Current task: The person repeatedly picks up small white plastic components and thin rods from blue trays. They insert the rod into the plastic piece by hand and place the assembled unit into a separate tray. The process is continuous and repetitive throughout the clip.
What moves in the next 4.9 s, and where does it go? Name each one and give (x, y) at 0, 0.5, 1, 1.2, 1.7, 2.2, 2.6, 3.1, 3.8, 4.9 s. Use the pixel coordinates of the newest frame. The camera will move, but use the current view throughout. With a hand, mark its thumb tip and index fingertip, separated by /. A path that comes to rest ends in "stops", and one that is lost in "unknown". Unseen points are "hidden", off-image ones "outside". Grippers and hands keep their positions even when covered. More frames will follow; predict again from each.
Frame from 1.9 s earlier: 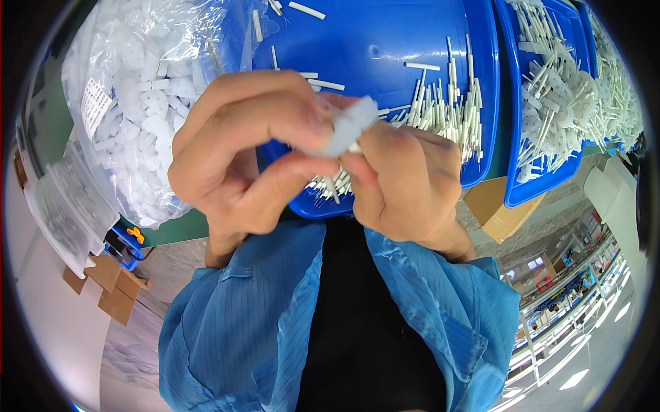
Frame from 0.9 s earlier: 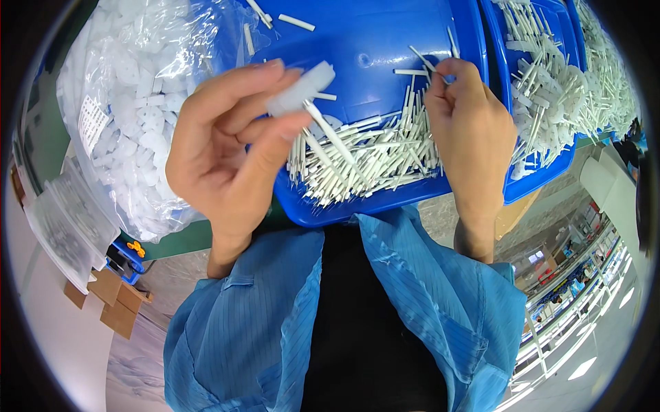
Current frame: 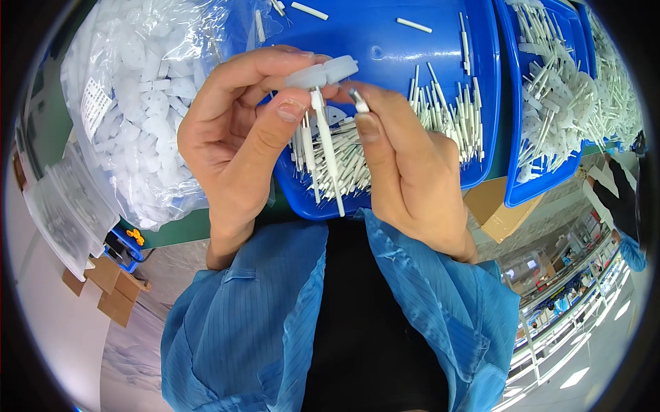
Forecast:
white half-round plastic piece: (323, 72) (324, 72) (333, 80) (329, 78) (336, 84) (335, 130) (342, 146) (420, 172) hidden hidden
white half-round plastic piece: hidden hidden hidden hidden hidden hidden hidden hidden (320, 114) (342, 90)
thin white metal-tipped rod: (327, 147) (330, 146) (340, 148) (331, 148) (338, 152) (330, 189) hidden hidden hidden hidden
thin white metal-tipped rod: (361, 104) (369, 106) (364, 117) (378, 114) (375, 116) (366, 134) hidden hidden hidden hidden
thin white metal-tipped rod: hidden hidden hidden hidden hidden hidden hidden hidden (424, 78) (389, 92)
left hand: (293, 100)/(299, 53) (296, 100)/(296, 54) (304, 107)/(304, 56) (299, 105)/(304, 56) (310, 112)/(312, 62) (335, 177)/(305, 111) (373, 186)/(331, 126) (370, 211)/(347, 152) (301, 117)/(305, 95) (322, 103)/(310, 52)
right hand: (367, 120)/(352, 106) (366, 124)/(366, 114) (366, 130)/(362, 125) (373, 128)/(367, 136) (370, 127)/(366, 131) (343, 161)/(344, 138) (352, 162)/(355, 125) (471, 155)/(446, 125) (434, 99)/(445, 92) (356, 110)/(347, 76)

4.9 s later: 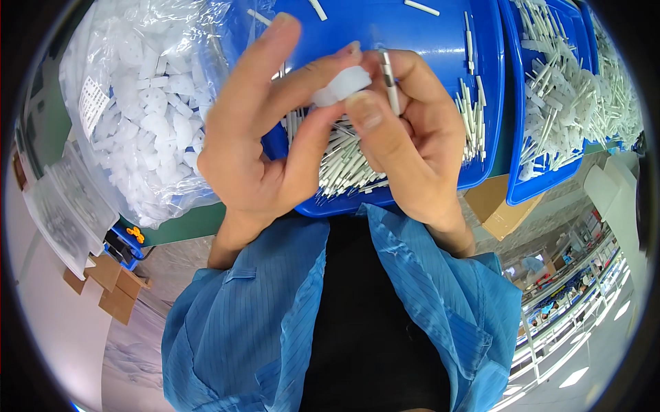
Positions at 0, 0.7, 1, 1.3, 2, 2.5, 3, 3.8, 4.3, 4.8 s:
white half-round plastic piece: (342, 85) (326, 75) (326, 75) (348, 90) (331, 146) (323, 131) (326, 110) (310, 77) (311, 76) (329, 90)
thin white metal-tipped rod: (391, 88) (360, 115) (361, 124) (367, 118) (348, 163) (338, 148) (330, 147) (314, 146) (321, 149) (327, 147)
thin white metal-tipped rod: hidden hidden hidden hidden hidden hidden hidden (406, 144) (353, 105) (353, 113)
left hand: (321, 98)/(309, 46) (300, 95)/(296, 60) (303, 95)/(300, 64) (317, 106)/(307, 75) (321, 157)/(278, 146) (347, 179)/(301, 113) (353, 163)/(323, 157) (272, 90)/(279, 59) (274, 99)/(282, 67) (301, 107)/(300, 78)
right hand: (356, 106)/(347, 71) (351, 129)/(356, 118) (350, 129)/(358, 128) (351, 131)/(360, 127) (328, 174)/(339, 153) (325, 168)/(333, 126) (346, 124)/(335, 145) (395, 153)/(408, 128) (346, 121)/(350, 109) (346, 130)/(355, 126)

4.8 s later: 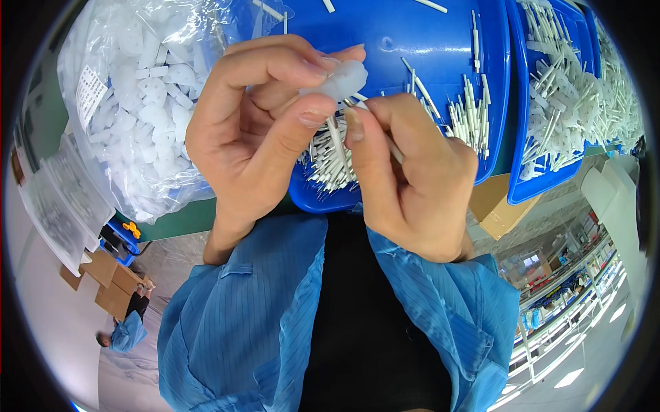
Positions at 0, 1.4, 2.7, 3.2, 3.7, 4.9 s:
white half-round plastic piece: (340, 81) (382, 130) (324, 67) (336, 79) (337, 114) (541, 140)
thin white metal-tipped rod: (336, 141) hidden (308, 147) hidden hidden hidden
thin white metal-tipped rod: (362, 107) hidden (323, 141) (344, 134) (347, 182) hidden
thin white metal-tipped rod: hidden hidden (366, 99) (367, 103) (365, 121) hidden
left hand: (311, 98)/(310, 68) (354, 162)/(344, 136) (285, 87)/(287, 44) (307, 104)/(303, 66) (340, 152)/(308, 93) (348, 137)/(329, 88)
right hand: (353, 125)/(363, 121) (377, 125)/(375, 133) (364, 121)/(360, 104) (358, 124)/(365, 119) (357, 136)/(352, 127) (568, 173)/(537, 101)

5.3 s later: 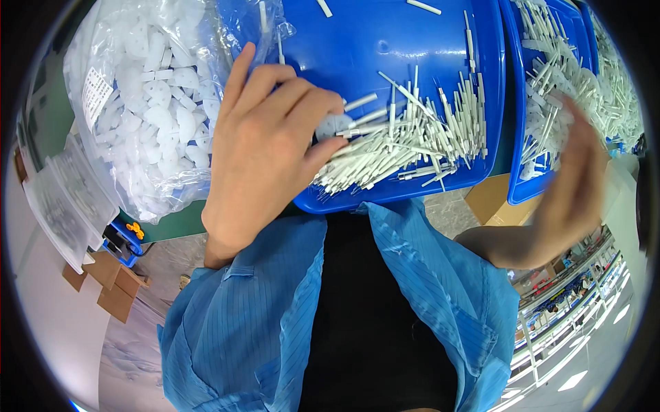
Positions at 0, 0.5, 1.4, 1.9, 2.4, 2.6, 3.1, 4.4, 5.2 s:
white half-round plastic piece: (332, 126) (324, 118) (367, 116) (337, 85) (343, 87) (349, 93) (348, 114) (319, 122) (299, 75)
thin white metal-tipped rod: hidden hidden (395, 99) (391, 124) (366, 117) (368, 115) (365, 129) hidden (307, 143)
left hand: (321, 135)/(326, 111) (314, 121)/(321, 101) (355, 145)/(350, 61) (317, 98)/(308, 49) (315, 112)/(304, 91) (324, 122)/(306, 100) (327, 131)/(304, 109) (339, 165)/(300, 154) (261, 99)/(272, 65)
right hand: (562, 135)/(558, 106) (442, 103)/(458, 99) (384, 117)/(364, 81) (366, 138)/(377, 106) (361, 135)/(364, 126) (361, 135)/(367, 126) (344, 147)/(353, 126) (366, 79)/(362, 97) (356, 126)/(351, 101)

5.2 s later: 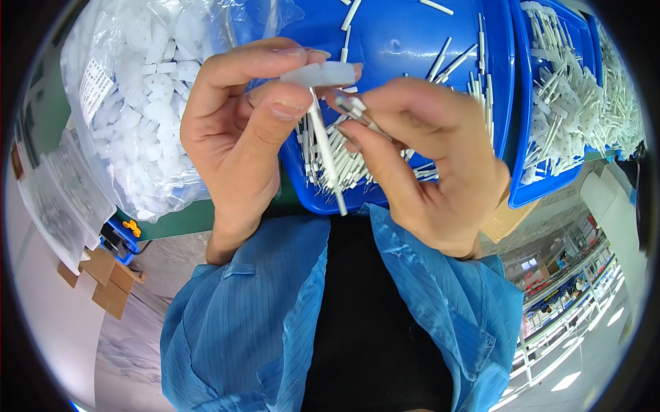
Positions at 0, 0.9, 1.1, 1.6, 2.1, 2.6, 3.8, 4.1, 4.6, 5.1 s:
white half-round plastic piece: (320, 75) (351, 115) (363, 130) (365, 121) (306, 104) (323, 65) (349, 107) (349, 107) (347, 109) (338, 117)
thin white metal-tipped rod: (325, 147) (349, 180) (345, 178) (336, 171) (326, 164) (315, 143) hidden hidden hidden hidden
thin white metal-tipped rod: (358, 108) (370, 128) (371, 150) (362, 154) (351, 159) (336, 141) (359, 174) (363, 171) (335, 175) hidden
thin white metal-tipped rod: hidden hidden hidden hidden hidden (372, 105) (378, 117) (378, 119) (361, 118) hidden
left hand: (279, 98)/(289, 62) (355, 164)/(315, 109) (359, 192)/(320, 127) (363, 171)/(337, 117) (296, 159)/(262, 98) (287, 89)/(290, 49) (349, 138)/(323, 81) (346, 138)/(317, 86) (343, 158)/(315, 89) (346, 152)/(330, 81)
right hand: (372, 130)/(369, 105) (351, 156)/(351, 132) (338, 155)/(361, 126) (372, 144)/(368, 116) (380, 101)/(371, 78) (370, 117)/(367, 105) (370, 135)/(362, 121) (363, 131)/(362, 112) (344, 130)/(358, 108) (360, 131)/(363, 105)

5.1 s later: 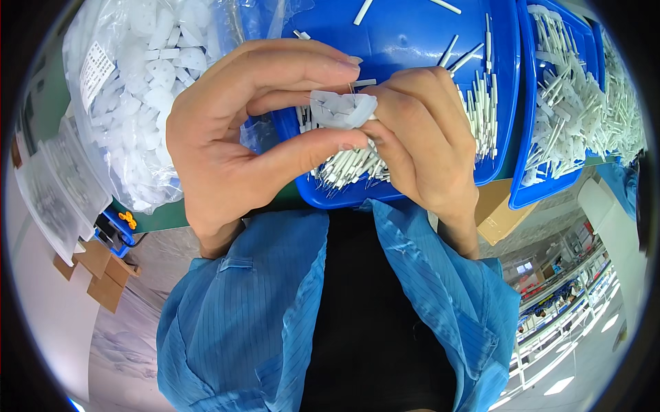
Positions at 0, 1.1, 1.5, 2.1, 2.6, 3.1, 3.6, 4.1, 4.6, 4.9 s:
white half-round plastic piece: (342, 109) (349, 104) (371, 119) (435, 136) hidden hidden hidden hidden hidden hidden
clear bag of white plastic pieces: (148, 82) (148, 82) (148, 82) (148, 82) (148, 82) (128, 108) (141, 100) (138, 84) (164, 99) (164, 99)
handful of white plastic pieces: hidden hidden hidden hidden hidden hidden hidden hidden (157, 154) (138, 157)
left hand: (349, 144)/(336, 71) (353, 138)/(346, 66) (347, 148)/(354, 132) (397, 185)/(390, 160) (200, 71)/(106, 72) (109, 93)/(87, 72) (173, 196)/(120, 119) (186, 182)/(113, 114) (187, 176)/(111, 110) (172, 161)/(106, 99)
right hand: (363, 124)/(367, 98) (379, 123)/(368, 99) (378, 126)/(365, 95) (483, 136)/(431, 103) (627, 194)/(625, 162) (177, 141)/(136, 123) (173, 111)/(127, 97) (223, 151)/(133, 105) (194, 144)/(133, 105) (159, 159)/(119, 117)

